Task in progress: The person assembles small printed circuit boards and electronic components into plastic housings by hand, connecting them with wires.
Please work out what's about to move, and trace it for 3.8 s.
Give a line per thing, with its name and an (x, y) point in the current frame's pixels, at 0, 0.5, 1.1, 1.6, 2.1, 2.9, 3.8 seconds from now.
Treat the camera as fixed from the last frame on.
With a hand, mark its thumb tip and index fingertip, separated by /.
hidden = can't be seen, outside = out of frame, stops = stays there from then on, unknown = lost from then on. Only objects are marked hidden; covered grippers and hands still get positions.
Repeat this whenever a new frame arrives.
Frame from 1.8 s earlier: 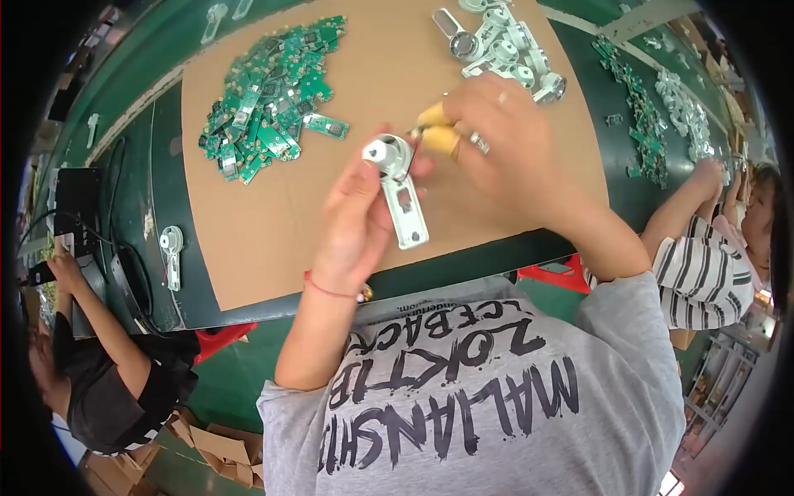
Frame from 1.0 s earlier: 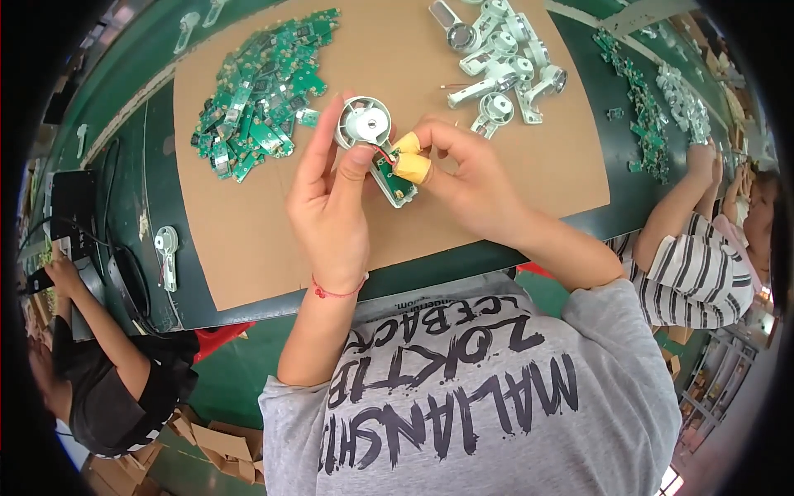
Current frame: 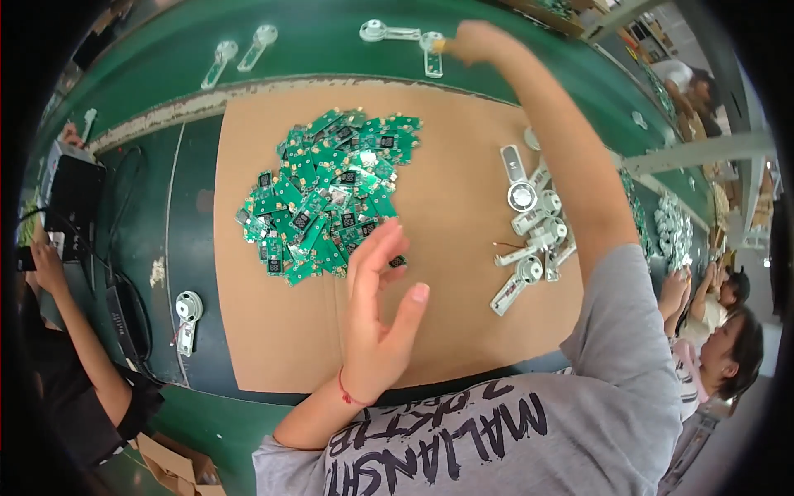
white plastic fan housing: (432, 55) hidden hidden hidden hidden hidden (395, 164)
white plastic fan housing: (388, 32) (348, 103) (456, 303) (450, 319) (423, 329) (470, 352) (461, 362)
small green circuit board: (396, 262) (396, 262) (396, 262) (396, 262) (396, 262) (471, 331) (474, 346)
left hand: (420, 289)/(398, 228) (410, 283)/(362, 220) (422, 314)/(424, 304) (425, 336)/(421, 328) (418, 347)/(427, 317) (453, 327)/(472, 310) (440, 345)/(474, 329)
right hand: (433, 49)/(460, 60) (346, 46)/(333, 41) (479, 279)/(470, 292) (462, 296)/(459, 306) (443, 343)/(438, 338) (480, 341)/(468, 338) (480, 344)/(492, 349)

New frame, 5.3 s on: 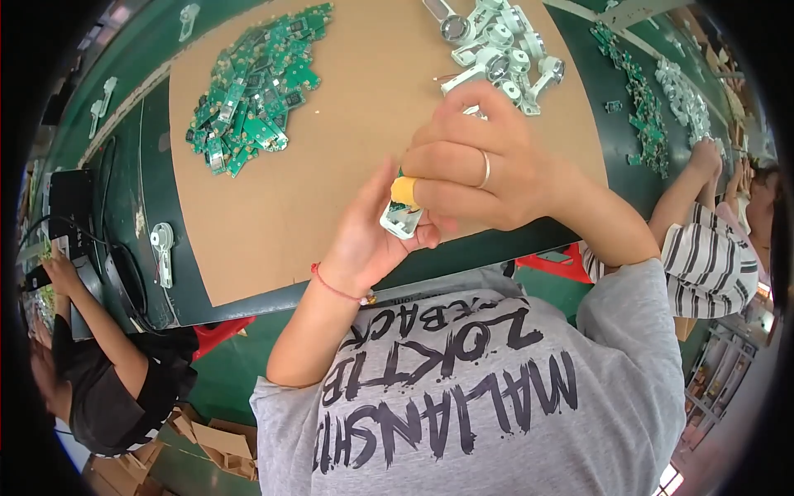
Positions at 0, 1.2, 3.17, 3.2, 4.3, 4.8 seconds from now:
white plastic fan housing: (401, 216) (384, 139) (190, 23) stops
white plastic fan housing: hidden hidden (396, 184) (397, 186) (400, 222) (402, 226)
small green circuit board: (401, 202) (405, 170) hidden hidden hidden hidden
small green circuit board: hidden hidden (330, 125) (342, 136) (389, 170) (394, 168)
left hand: (388, 160)/(438, 175) (385, 141)/(350, 86) (328, 129)/(328, 120) (347, 140)/(346, 131) (388, 181)/(385, 168) (392, 182)/(387, 167)
right hand: (427, 207)/(422, 185) (413, 146)/(417, 126) (426, 193)/(414, 182) (426, 194)/(414, 184) (415, 223)/(409, 213) (424, 224)/(409, 213)

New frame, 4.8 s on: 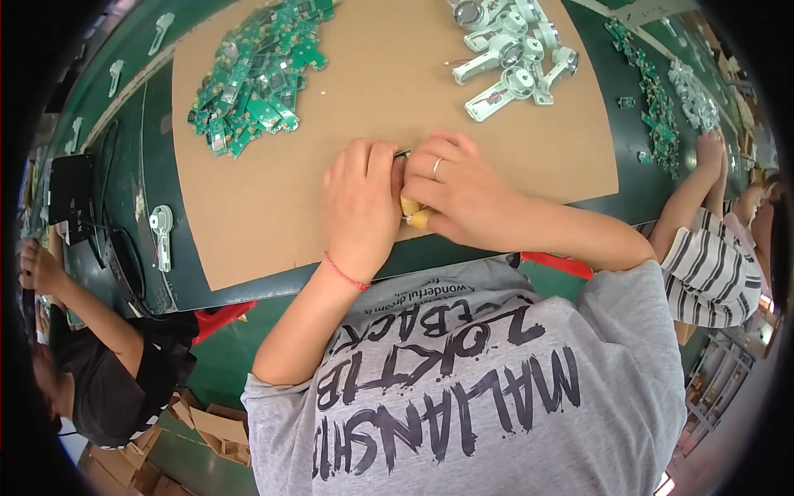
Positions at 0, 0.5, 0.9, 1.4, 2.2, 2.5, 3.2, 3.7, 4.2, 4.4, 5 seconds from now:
white plastic fan housing: (407, 213) (444, 198) (434, 196) (431, 194) (424, 206) (428, 212) (427, 194) (419, 239) (417, 159) (405, 152) (378, 131)
small green circuit board: (401, 154) (383, 138) (401, 158) (404, 155) (412, 159) (413, 165) (397, 156) (422, 167) (446, 178) (429, 184) (402, 188)
left hand: (398, 167)/(393, 152) (392, 140)/(394, 126) (404, 159)/(409, 136) (395, 165)/(404, 129) (396, 180)/(409, 141) (398, 190)/(408, 151) (393, 154)/(363, 126) (422, 172)/(455, 180) (411, 158)/(389, 96) (404, 155)/(377, 93) (408, 133)/(343, 67)
right hand: (430, 212)/(415, 200) (438, 162)/(426, 162) (440, 171)/(431, 158) (451, 167)/(469, 151) (446, 177)/(467, 167) (438, 182)/(455, 168) (415, 157)/(413, 138) (438, 216)/(428, 199) (445, 148)/(432, 152) (438, 163)/(432, 155) (401, 164)/(394, 158)

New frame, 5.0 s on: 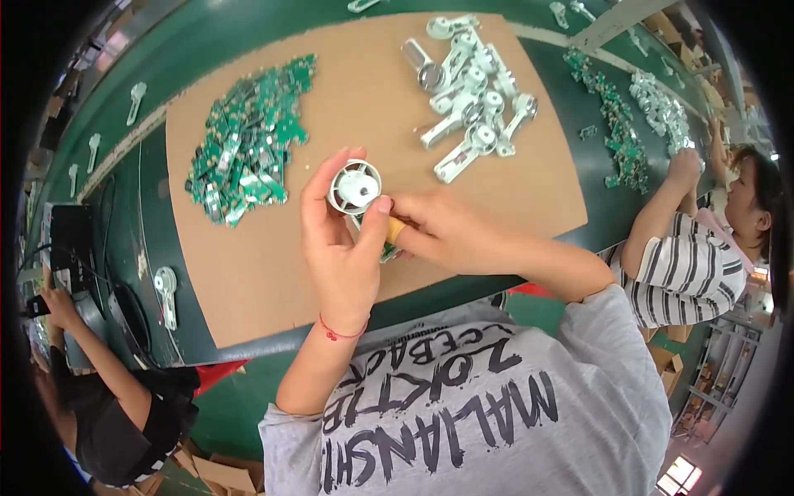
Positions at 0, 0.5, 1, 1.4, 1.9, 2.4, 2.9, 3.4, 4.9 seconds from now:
white plastic fan housing: (362, 202) outside (208, 43) stops
white plastic fan housing: hidden outside (398, 47) (387, 211) (388, 253) (435, 253) (424, 282) (440, 271) (420, 283)
small green circuit board: (387, 250) (415, 9) (409, 1) hidden hidden hidden hidden hidden hidden
small green circuit board: hidden hidden hidden hidden (336, 136) (385, 187) (406, 226) (407, 231) (392, 249)
left hand: (387, 205)/(327, 147) (359, 196)/(325, 151) (358, 198)/(360, 172) (291, 126)/(296, 102) (320, 156)/(320, 137) (380, 183)/(386, 157) (389, 221)/(399, 182) (389, 226)/(405, 184) (371, 250)/(383, 201)
right hand: (384, 231)/(377, 224) (414, 2)/(433, 12) outside (433, 223)/(411, 203) (414, 257)/(406, 249) (429, 224)/(421, 214) (418, 232)/(416, 228) (421, 228)/(415, 235) (398, 235)/(393, 246)

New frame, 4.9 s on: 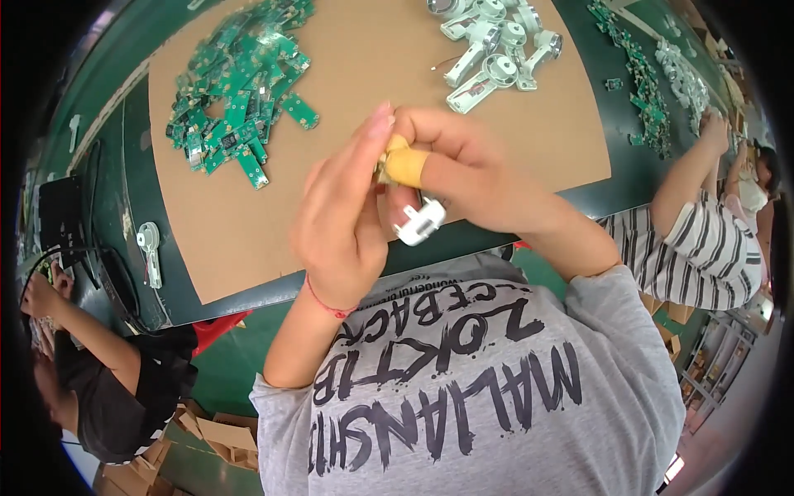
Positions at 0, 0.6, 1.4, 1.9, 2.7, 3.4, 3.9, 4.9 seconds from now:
white plastic fan housing: (421, 222) (396, 210) (372, 129) (373, 128) outside outside stops
white plastic fan housing: hidden hidden hidden hidden outside outside (396, 96) (388, 198)
small green circuit board: (380, 167) (403, 196) (390, 171) (386, 164) outside outside hidden hidden
left hand: (362, 185)/(376, 122) (384, 164)/(441, 177) (368, 136)/(325, 76) (361, 133)/(330, 78) (322, 108)/(296, 75) (319, 124)/(323, 95) (376, 152)/(363, 129) (378, 184)/(365, 170)
right hand: (394, 163)/(389, 178) (409, 188)/(403, 164) (407, 146)/(393, 139) (401, 129)/(409, 118) outside outside (390, 81)/(386, 46) (403, 171)/(378, 155)

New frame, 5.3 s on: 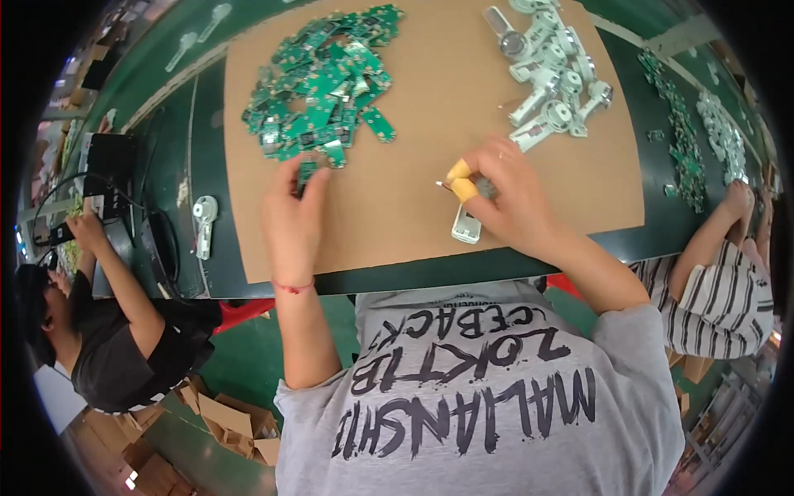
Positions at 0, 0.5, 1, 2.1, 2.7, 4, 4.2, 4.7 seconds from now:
white plastic fan housing: (469, 221) (478, 224) (493, 232) (481, 249) (481, 247) (445, 226) (486, 223) (442, 190)
small green circuit board: (305, 176) (424, 168) (404, 162) (455, 195) (453, 192) (430, 188) (455, 184) (504, 168)
left hand: (327, 176)/(312, 163) (418, 176)/(437, 139) (393, 164)/(390, 145) (441, 200)/(453, 167) (431, 198)/(451, 165) (437, 194)/(401, 135) (444, 188)/(418, 136) (426, 169)/(428, 139)
right hand: (469, 186)/(461, 176) (468, 179)/(454, 188) (467, 185)/(454, 209) (470, 210)/(465, 202) (466, 201)/(461, 202) (465, 188)/(457, 170) (467, 189)/(468, 169) (504, 153)/(502, 136)

